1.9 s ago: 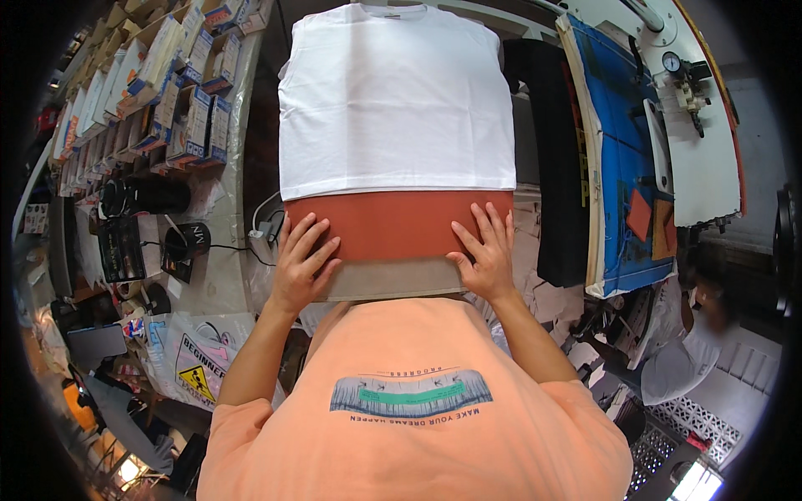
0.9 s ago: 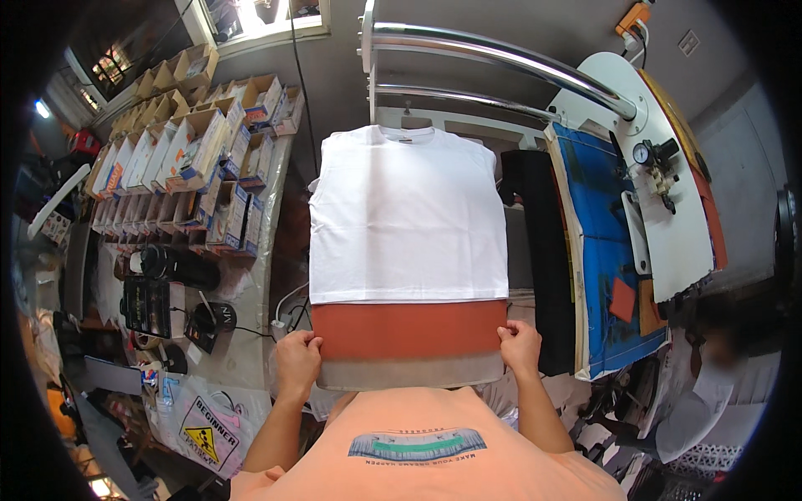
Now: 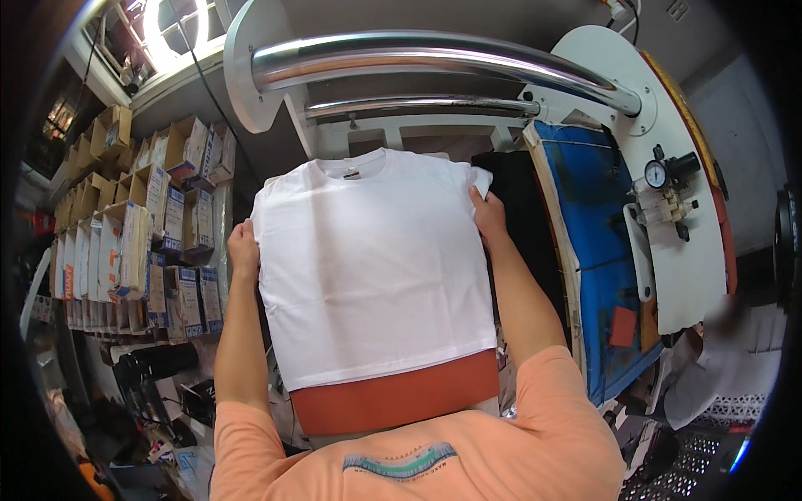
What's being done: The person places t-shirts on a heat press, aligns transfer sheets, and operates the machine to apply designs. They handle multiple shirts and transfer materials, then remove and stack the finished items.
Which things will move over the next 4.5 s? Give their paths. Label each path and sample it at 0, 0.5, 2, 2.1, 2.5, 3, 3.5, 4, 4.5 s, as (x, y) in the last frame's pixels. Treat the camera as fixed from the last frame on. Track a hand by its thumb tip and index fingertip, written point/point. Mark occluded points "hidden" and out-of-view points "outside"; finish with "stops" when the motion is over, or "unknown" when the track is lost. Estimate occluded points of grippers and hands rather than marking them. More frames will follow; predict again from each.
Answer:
white t-shirt: (373, 263) (371, 265) (383, 237) stops
"Beginner, please be patient" transfer sheet: (204, 470) (204, 470) outside outside (233, 487) (232, 418) (448, 384) (450, 453) (385, 370)
left hand: (252, 217)/(260, 225) (282, 202)/(286, 194) (256, 472)/(246, 473) (257, 474)/(247, 476) (222, 483)/(218, 479) (197, 435)/(198, 386) (275, 316)/(256, 272) (323, 331)/(326, 298) (295, 305)/(298, 304)
right hand: (474, 187)/(469, 191) (420, 191)/(428, 177) (672, 190)/(676, 178) (674, 187)/(678, 176) (725, 204)/(726, 199) (449, 454)/(464, 435) (513, 400)/(510, 374) (486, 381)/(480, 353) (469, 290)/(473, 255)

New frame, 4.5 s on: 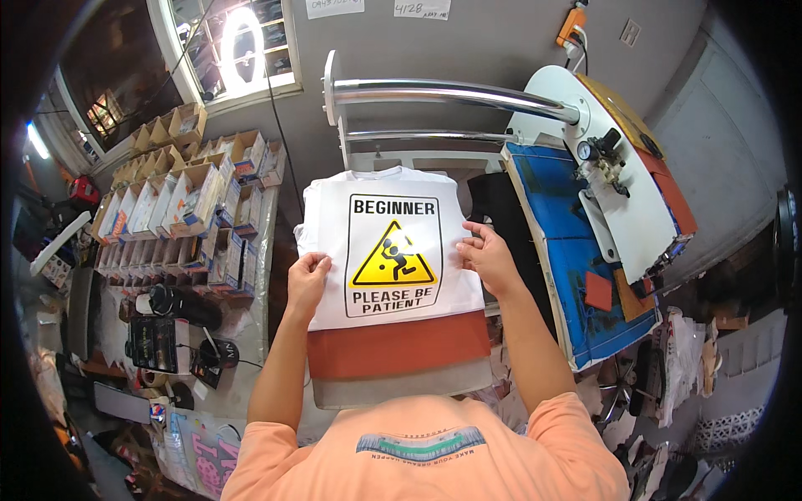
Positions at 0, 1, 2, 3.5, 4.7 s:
"Beginner, please be patient" transfer sheet: (393, 257) (372, 229) (373, 252) (361, 279) (366, 277)
black-handled scissors: hidden (651, 137) (432, 327) (431, 306) (439, 343)
left hand: (328, 258)/(330, 260) (363, 291)/(371, 274) (378, 309)/(388, 299) (413, 321)/(423, 308) (379, 312)/(380, 275)
right hand: (458, 246)/(462, 227) (657, 145)/(651, 135) (429, 334)/(426, 329) (433, 308)/(423, 301) (439, 352)/(435, 345)

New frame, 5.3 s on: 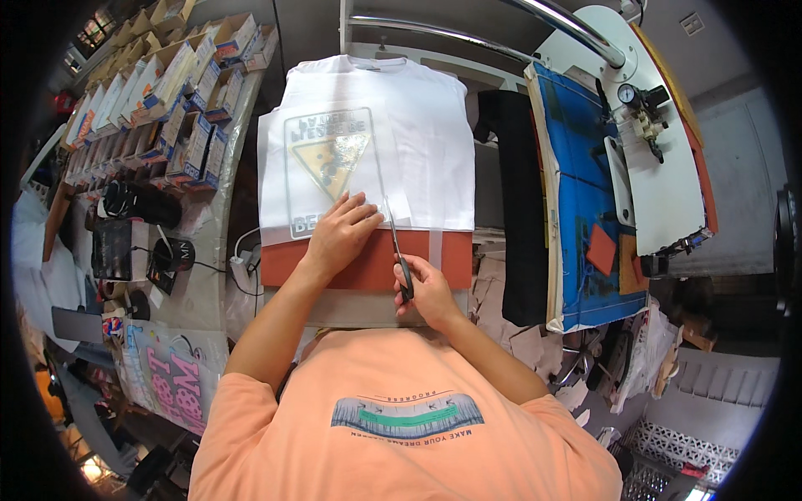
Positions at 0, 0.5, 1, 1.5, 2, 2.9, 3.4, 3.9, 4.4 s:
"Beginner, please be patient" transfer sheet: (331, 169) (337, 176) (334, 186) (336, 205) (339, 172) (335, 154) (336, 159) (338, 172) (338, 191)
black-handled scissors: (399, 254) (399, 239) (398, 230) (401, 200) (451, 195) (395, 258) (396, 257) (394, 248) (401, 223)
left hand: (370, 225)/(378, 215) (376, 230)/(385, 220) (374, 240)/(385, 226) (377, 264)/(387, 255) (347, 191)/(336, 176) (372, 220)/(379, 214) (375, 225)/(381, 218) (375, 236)/(385, 226) (379, 249)/(387, 242)
right hand: (396, 267)/(394, 259) (395, 249)/(391, 249) (397, 232)/(388, 229) (396, 195)/(388, 194) (443, 208)/(445, 198) (392, 266)/(387, 263) (391, 268)/(388, 263) (389, 248)/(386, 250) (396, 224)/(389, 222)

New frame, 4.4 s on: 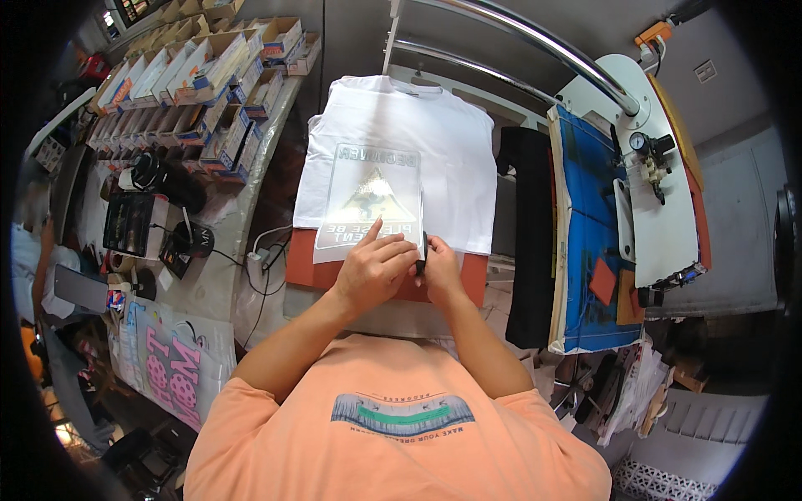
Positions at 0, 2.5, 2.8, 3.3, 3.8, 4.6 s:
"Beginner, please be patient" transfer sheet: (372, 203) (370, 228) (370, 228) (364, 228) (363, 221) (344, 224)
left hand: (406, 261)/(415, 255) (267, 284)/(278, 290) (295, 244)/(284, 243) (350, 264)/(327, 241) (343, 251)/(301, 219) (346, 226)/(340, 229)
right hand: (420, 241)/(413, 239) (621, 188)/(616, 183) (479, 378)/(474, 379) (489, 359)/(479, 365) (380, 275)/(392, 241) (381, 225)/(365, 218)

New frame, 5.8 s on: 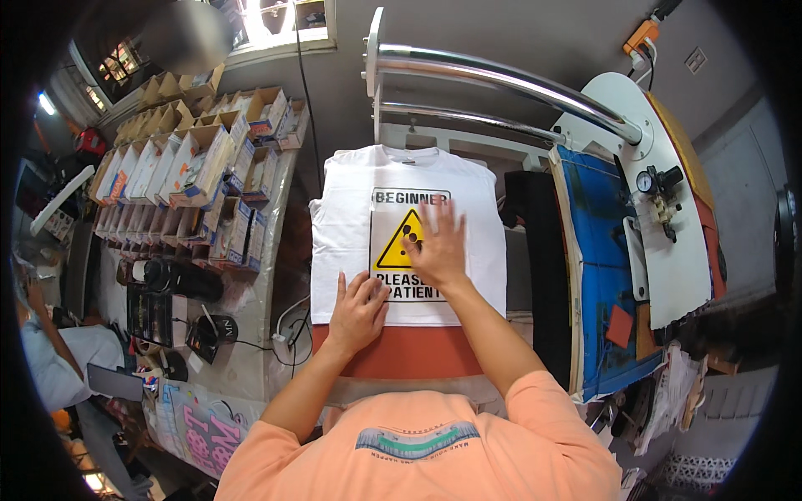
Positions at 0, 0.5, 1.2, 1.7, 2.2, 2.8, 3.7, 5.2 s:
left hand: (384, 307)/(386, 290) (380, 300)/(383, 282) (382, 171)/(393, 169) (376, 285)/(377, 267) (375, 286)/(376, 268) (377, 284)/(377, 266) (379, 287)/(380, 269) (364, 269)/(368, 253)
right hand: (407, 244)/(424, 210) (440, 292)/(448, 272) (437, 297)/(447, 276) (439, 285)/(448, 262) (438, 285)/(446, 263) (439, 284)/(448, 261) (442, 288)/(451, 264) (670, 361)/(668, 364)

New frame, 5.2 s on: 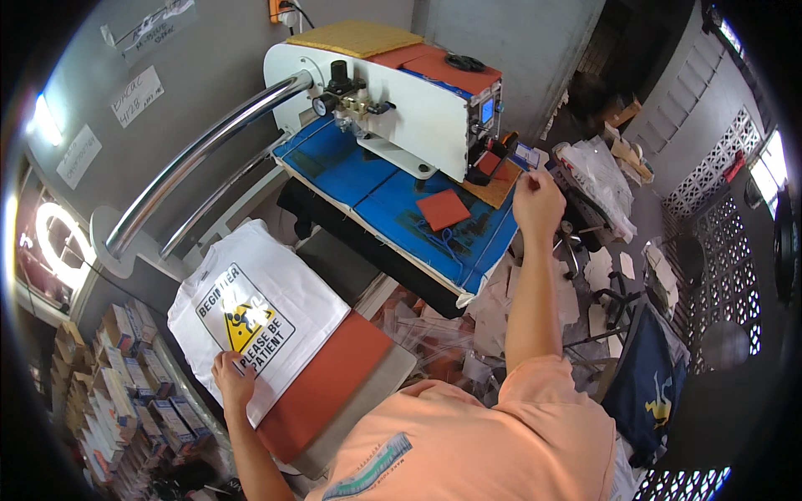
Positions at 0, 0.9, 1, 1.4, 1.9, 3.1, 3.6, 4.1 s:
left hand: (248, 370)/(237, 358) (255, 448)/(249, 445) (254, 448)/(250, 447) (252, 438)/(248, 437) (241, 453)/(224, 444) unknown
right hand: (523, 175)/(527, 178) (385, 281)/(376, 267) (381, 287)/(372, 274) (386, 284)/(374, 272) (404, 240)/(391, 219) (317, 314)/(312, 310) (297, 327)/(290, 316) (298, 332)/(290, 319)

